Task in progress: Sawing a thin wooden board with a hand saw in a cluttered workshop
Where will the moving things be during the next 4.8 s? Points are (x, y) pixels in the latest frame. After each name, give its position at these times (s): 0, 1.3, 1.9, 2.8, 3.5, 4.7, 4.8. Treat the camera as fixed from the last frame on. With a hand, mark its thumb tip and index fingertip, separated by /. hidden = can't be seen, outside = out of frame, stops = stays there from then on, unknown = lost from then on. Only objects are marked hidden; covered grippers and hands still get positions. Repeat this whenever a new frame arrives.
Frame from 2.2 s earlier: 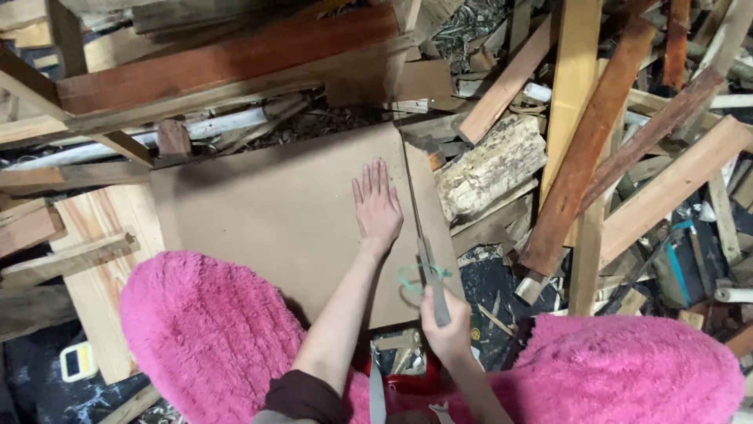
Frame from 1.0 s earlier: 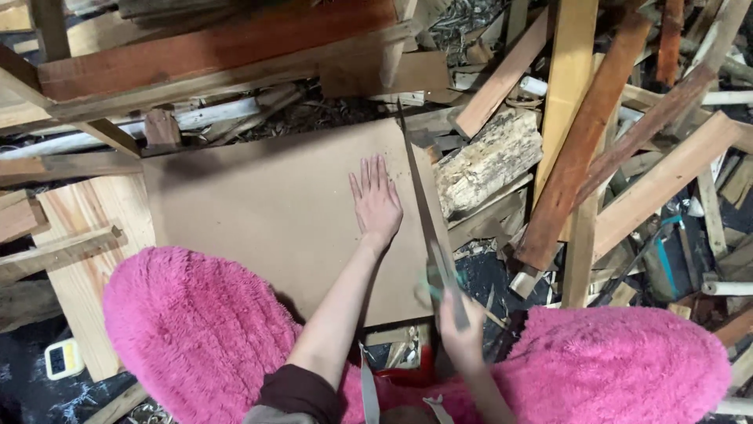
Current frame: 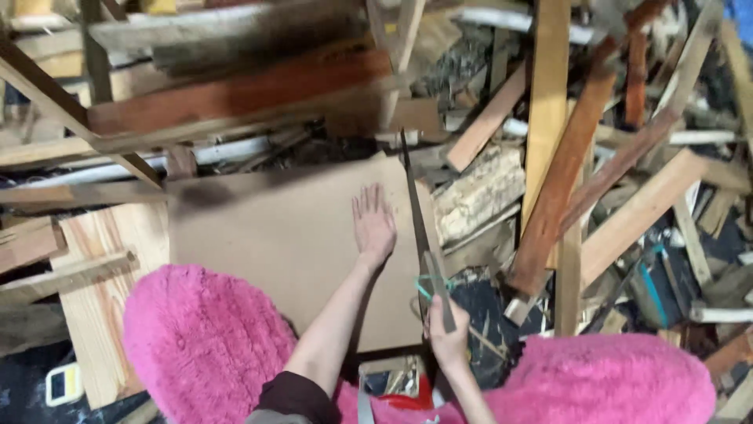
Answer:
hand saw with grey handle and green loop: (424, 241) (415, 294) (434, 305) (395, 254) (388, 265) (368, 222) (378, 239)
thin brown wooden board: (306, 257) (288, 267) (276, 267) (262, 261) stops
left hand: (388, 207)/(374, 183) (346, 197)/(330, 174) (302, 162)/(291, 166) (331, 195)/(314, 172) stops
right hand: (436, 299)/(429, 316) (439, 358)/(434, 357) (466, 369)/(457, 365) (432, 315)/(428, 329) (410, 315)/(404, 310) (390, 272)/(394, 293) (401, 294)/(397, 304)

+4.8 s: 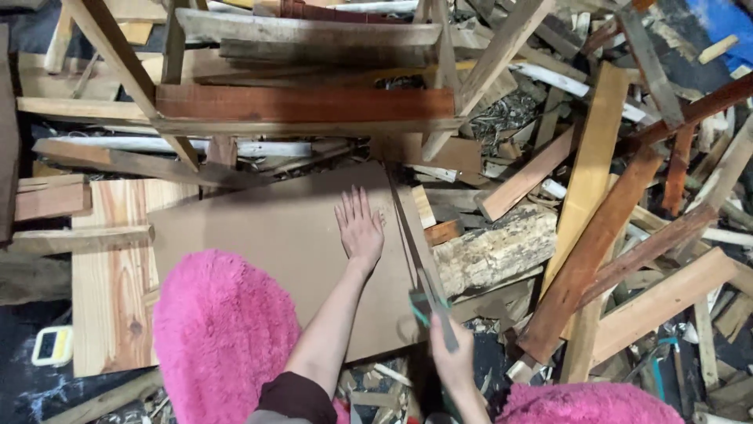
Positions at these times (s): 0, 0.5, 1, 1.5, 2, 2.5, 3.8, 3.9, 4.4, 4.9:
hand saw with grey handle and green loop: (419, 266) (412, 266) (402, 252) (398, 244) (402, 242) (410, 240) (411, 295) (415, 295) (418, 299) (426, 317)
thin brown wooden board: (300, 266) (303, 263) (303, 265) (310, 273) (302, 257) (308, 263) (289, 266) (283, 264) stops
left hand: (378, 214)/(361, 189) (377, 214)/(360, 191) (375, 215)/(359, 192) (377, 217)/(362, 195) (376, 216)/(359, 191) (377, 214)/(363, 191) (287, 179)/(267, 181) (291, 194)/(267, 188) (361, 219)/(346, 193) (358, 216)/(334, 191)
right hand: (434, 325)/(427, 334) (417, 326)/(414, 319) (413, 314)/(411, 323) (398, 305)/(402, 314) (405, 310)/(409, 319) (410, 301)/(413, 310) (437, 367)/(438, 378) (440, 367)/(438, 374) (443, 376)/(439, 376) (451, 400)/(451, 381)

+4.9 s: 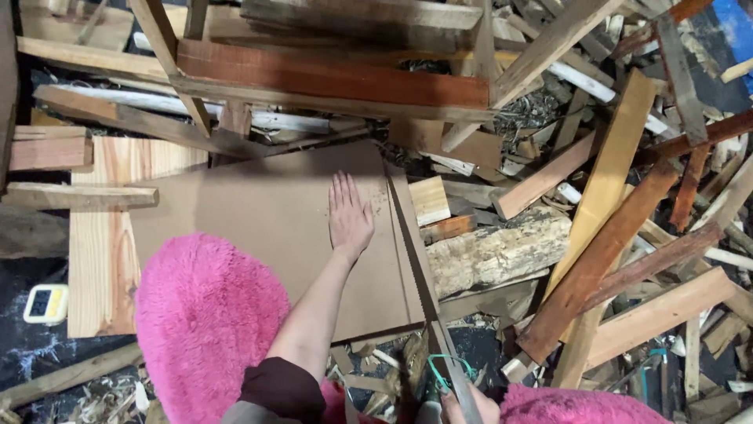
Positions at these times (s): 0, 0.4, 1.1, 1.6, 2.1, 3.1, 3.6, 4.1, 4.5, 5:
hand saw with grey handle and green loop: (429, 312) (405, 243) (411, 288) (408, 278) (415, 286) (408, 272) (412, 267) (410, 254) (396, 221) (417, 316)
right hand: (449, 397)/(450, 378) (414, 304)/(418, 322) (419, 352)/(420, 364) (416, 343)/(413, 352) (424, 351)/(422, 359) (411, 333)/(418, 348) (422, 338)/(423, 349) (420, 318)/(415, 323) (396, 274)/(399, 284) (425, 388)/(427, 395)

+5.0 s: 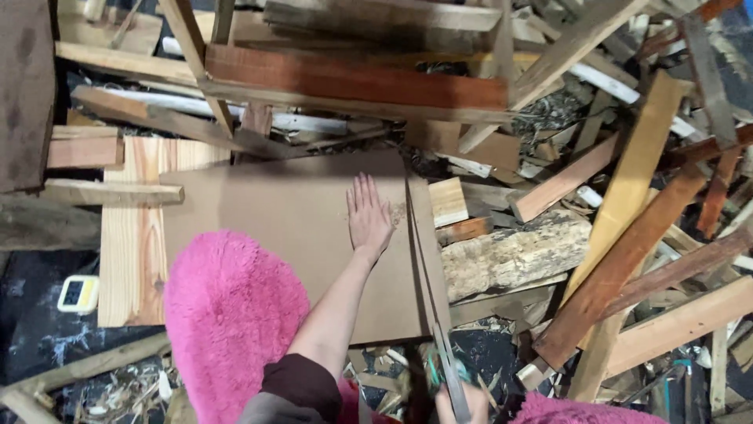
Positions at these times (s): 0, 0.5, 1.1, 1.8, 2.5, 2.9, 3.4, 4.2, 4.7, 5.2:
hand saw with grey handle and green loop: (434, 316) (429, 312) (432, 295) (426, 233) (399, 224) (399, 241) (401, 240) (414, 226) (398, 239) (417, 299)
thin brown wooden board: (308, 250) (303, 244) (306, 245) (297, 250) (292, 237) (291, 240) (286, 228) (285, 230) stops
left hand: (387, 203)/(368, 178) (385, 202)/(366, 176) (385, 201)/(367, 175) (384, 335)/(395, 262) (381, 220)/(368, 199) (375, 200)/(363, 179) (375, 201)/(364, 176) (370, 201)/(358, 174) stops
right hand: (441, 388)/(443, 395) (434, 386)/(440, 401) (437, 363)/(446, 379) (435, 280)/(436, 297) (399, 275)/(405, 286) (402, 293)/(399, 296) (406, 298)/(405, 305) (448, 269)/(456, 284) (403, 292)/(398, 286) (427, 369)/(430, 378)

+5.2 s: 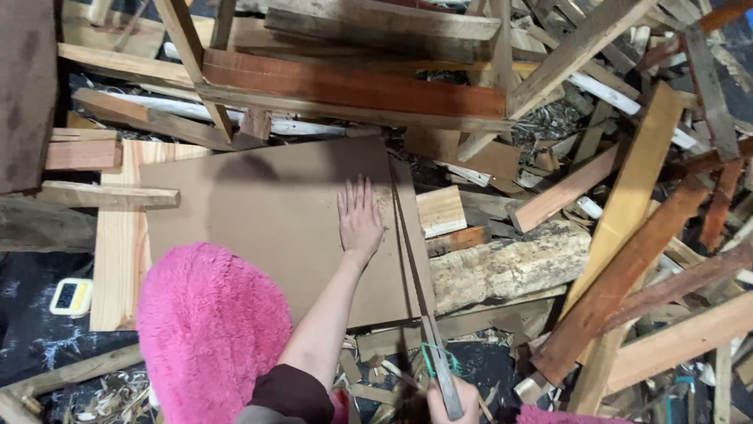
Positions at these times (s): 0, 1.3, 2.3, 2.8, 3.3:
hand saw with grey handle and green loop: (422, 306) (400, 261) (407, 266) (396, 256) (463, 276)
right hand: (432, 378)/(435, 387) (404, 321)/(403, 333) (410, 333)/(417, 353) (388, 320)/(401, 329) (490, 349)/(486, 342)

